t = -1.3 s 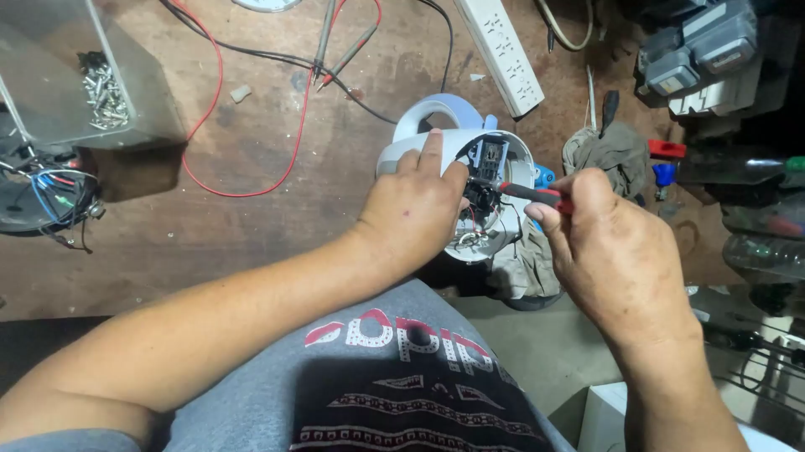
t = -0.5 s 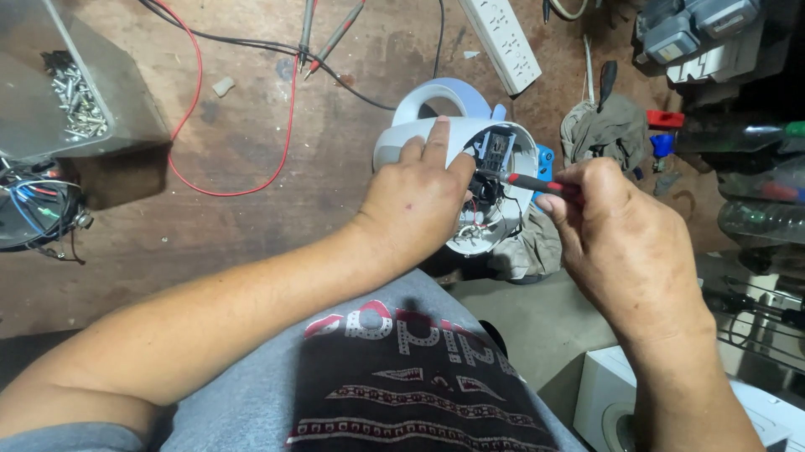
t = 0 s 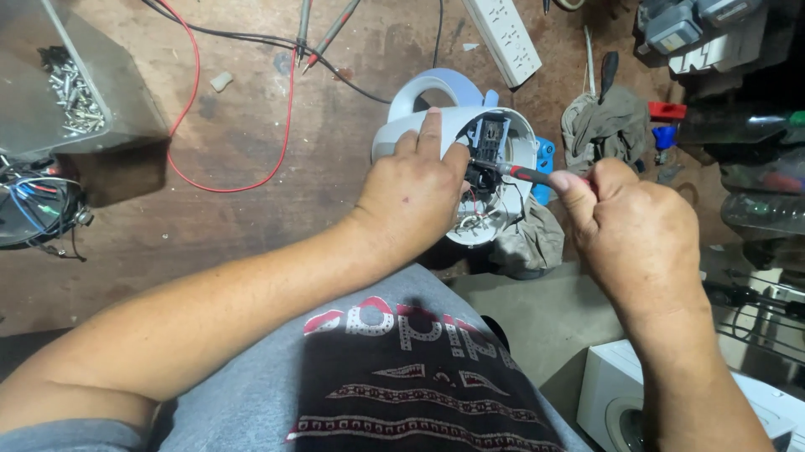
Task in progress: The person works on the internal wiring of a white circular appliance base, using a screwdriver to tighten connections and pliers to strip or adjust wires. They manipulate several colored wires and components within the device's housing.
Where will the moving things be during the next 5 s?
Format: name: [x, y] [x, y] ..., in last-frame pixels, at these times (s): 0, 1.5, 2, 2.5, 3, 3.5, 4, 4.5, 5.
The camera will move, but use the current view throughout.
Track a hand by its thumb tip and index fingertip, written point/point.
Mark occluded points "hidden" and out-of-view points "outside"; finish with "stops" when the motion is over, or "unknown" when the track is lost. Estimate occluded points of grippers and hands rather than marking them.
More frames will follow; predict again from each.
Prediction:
white electric kettle with blue handle: [460, 163] [458, 161] [472, 148] [468, 170] [451, 174] [442, 169] [444, 162] [453, 160] [490, 159]
red and black screwdriver: [533, 176] [521, 159] [555, 146] [694, 186] [528, 188] [527, 165] [517, 142] [541, 160] [684, 116]
left hand: [460, 188]/[451, 161] [442, 202]/[449, 166] [462, 191]/[452, 160] [443, 195]/[432, 166] [425, 204]/[419, 170] [294, 32]/[292, 35] outside [385, 100]/[380, 99] [481, 176]/[484, 167]
right hand: [556, 182]/[605, 203] [565, 191]/[522, 187] [631, 137]/[611, 128] outside/[762, 149] [511, 177]/[508, 158] [506, 155]/[494, 137] [507, 146]/[490, 131] [513, 157]/[506, 130] [794, 70]/[701, 78]

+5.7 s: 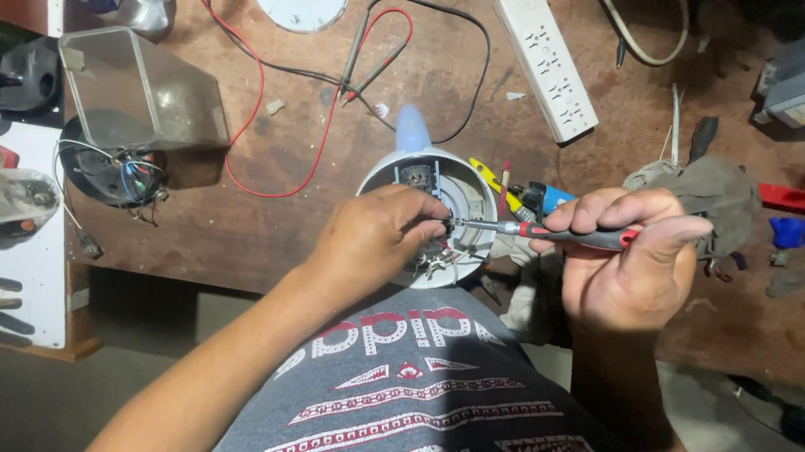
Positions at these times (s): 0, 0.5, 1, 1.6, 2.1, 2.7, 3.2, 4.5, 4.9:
white electric kettle with blue handle: [425, 211] [426, 211] [428, 211] [426, 207] [425, 207] [428, 208] [431, 206] [442, 198] [417, 194]
red and black screwdriver: [560, 234] [547, 233] [535, 219] [350, 218] [340, 241] [364, 262] [392, 272] [349, 228] [316, 256]
silver telescopic magnetic pickup tool: hidden hidden hidden [537, 229] [596, 266] [548, 250] [533, 253] [487, 187] [445, 189]
left hand: [439, 228]/[438, 218] [438, 231]/[446, 211] [441, 221]/[437, 226] [425, 222]/[430, 211] [425, 227]/[426, 215] [425, 240]/[419, 201] [426, 252]/[417, 236] [395, 221]/[384, 212] [358, 236]/[350, 222]
right hand: [700, 229]/[614, 219] [665, 221]/[588, 211] [688, 286]/[583, 171] [529, 236]/[538, 231] [613, 264]/[609, 263] [564, 250]/[553, 246] [554, 257]/[546, 255] [478, 224]/[480, 194] [430, 241]/[438, 200]

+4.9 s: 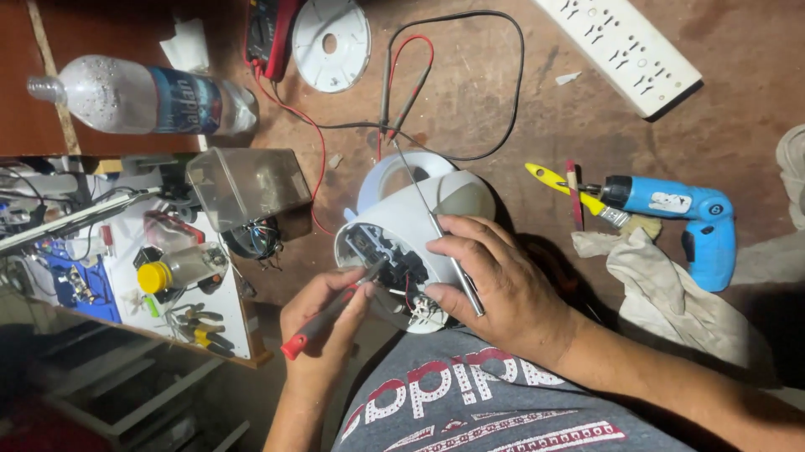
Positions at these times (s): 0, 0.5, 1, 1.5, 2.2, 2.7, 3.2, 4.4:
white electric kettle with blue handle: [409, 245] [416, 243] [427, 247] [435, 244] [419, 250] [411, 265] [421, 263] [418, 257]
red and black screwdriver: [330, 314] [361, 309] [379, 302] [389, 288] [390, 276] [392, 267] [396, 275] [397, 282]
silver telescopic magnetic pickup tool: [440, 232] [479, 217] [493, 224] [552, 199] hidden hidden hidden hidden
left hand: [367, 290]/[364, 275] [400, 280]/[402, 271] [431, 267]/[407, 266] [437, 258]/[429, 251] [434, 256]/[429, 257] [417, 247]/[418, 261] [432, 248]/[434, 254] [436, 251]/[426, 249]
right hand: [430, 290]/[433, 246] [472, 265]/[472, 225] [478, 276]/[485, 231] [541, 234]/[535, 207] [407, 321]/[394, 311] [403, 264]/[434, 265] [452, 289]/[401, 276] [406, 293]/[433, 299]

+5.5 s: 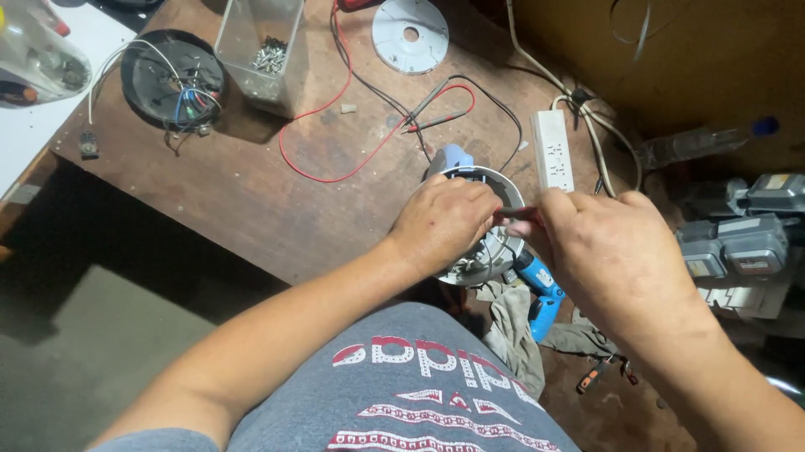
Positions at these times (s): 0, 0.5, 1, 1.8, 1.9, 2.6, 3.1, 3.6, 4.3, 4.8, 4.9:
red and black screwdriver: [525, 213] [521, 211] [511, 211] [520, 212] [517, 217] [503, 213] [514, 215] [518, 215] [527, 217] [540, 280] [501, 283]
left hand: [497, 216]/[487, 217] [496, 216]/[489, 215] [496, 216]/[485, 216] [495, 218]/[490, 216] [490, 218]/[490, 217] [485, 216]/[486, 212] [486, 214]/[492, 209] [482, 207]/[487, 211] [486, 207]/[488, 207] [460, 210]/[496, 189] [463, 207]/[499, 193]
right hand: [514, 224]/[559, 224] [504, 221]/[560, 224] [544, 230]/[537, 225] [498, 224]/[558, 226] [511, 239]/[552, 231] [558, 250]/[524, 225] [517, 218]/[535, 224] [491, 222]/[492, 206] [509, 216]/[511, 196] [529, 278]/[536, 269] [487, 280]/[504, 263]

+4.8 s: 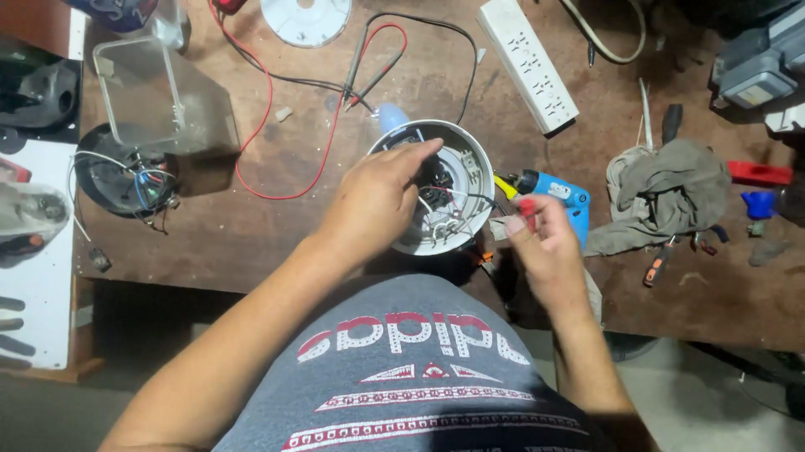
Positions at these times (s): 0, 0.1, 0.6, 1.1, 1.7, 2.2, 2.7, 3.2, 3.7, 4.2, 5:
white electric kettle with blue handle: [429, 185] [428, 186] [431, 186] [373, 188] [351, 189] [350, 176] [352, 180] stops
red and black screwdriver: [527, 213] [492, 229] [498, 223] [443, 189] [427, 186] [449, 218] hidden hidden hidden hidden hidden
left hand: [408, 181]/[437, 141] [408, 178]/[440, 145] [384, 146]/[390, 131] [315, 156]/[310, 158] [359, 237]/[360, 185] [354, 187]/[373, 165] [330, 187]/[354, 185] [339, 190]/[345, 186] [340, 192]/[344, 191] [339, 188]/[345, 186] [338, 185]/[342, 187]
right hand: [511, 218]/[521, 201] [473, 235]/[491, 204] [500, 193]/[499, 178] [444, 160]/[431, 167] [424, 174]/[413, 182] [432, 217]/[432, 210] [436, 240]/[433, 236] [386, 191]/[387, 180] [400, 177]/[407, 183] [392, 181]/[413, 177] [397, 187]/[396, 183]

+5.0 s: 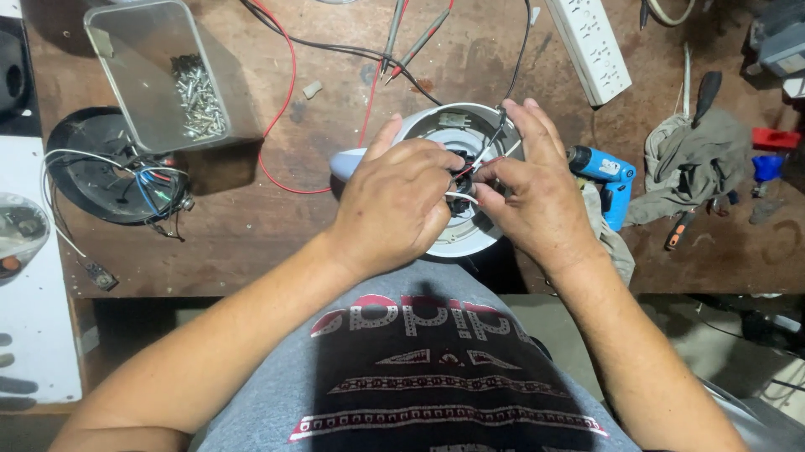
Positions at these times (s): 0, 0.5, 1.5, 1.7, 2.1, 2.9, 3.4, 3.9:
left hand: [440, 196]/[441, 196] [434, 195]/[440, 193] [374, 138]/[373, 122] [352, 51]/[351, 46] [339, 11]/[341, 7] [482, 193]/[477, 181] [494, 194]/[486, 184] [482, 197]/[487, 187]
right hand: [480, 185]/[482, 181] [500, 195]/[508, 157] [508, 222]/[515, 173] [504, 224]/[510, 175] [502, 229]/[511, 177] [528, 204]/[534, 171] [499, 191]/[500, 185] [494, 178]/[496, 166]

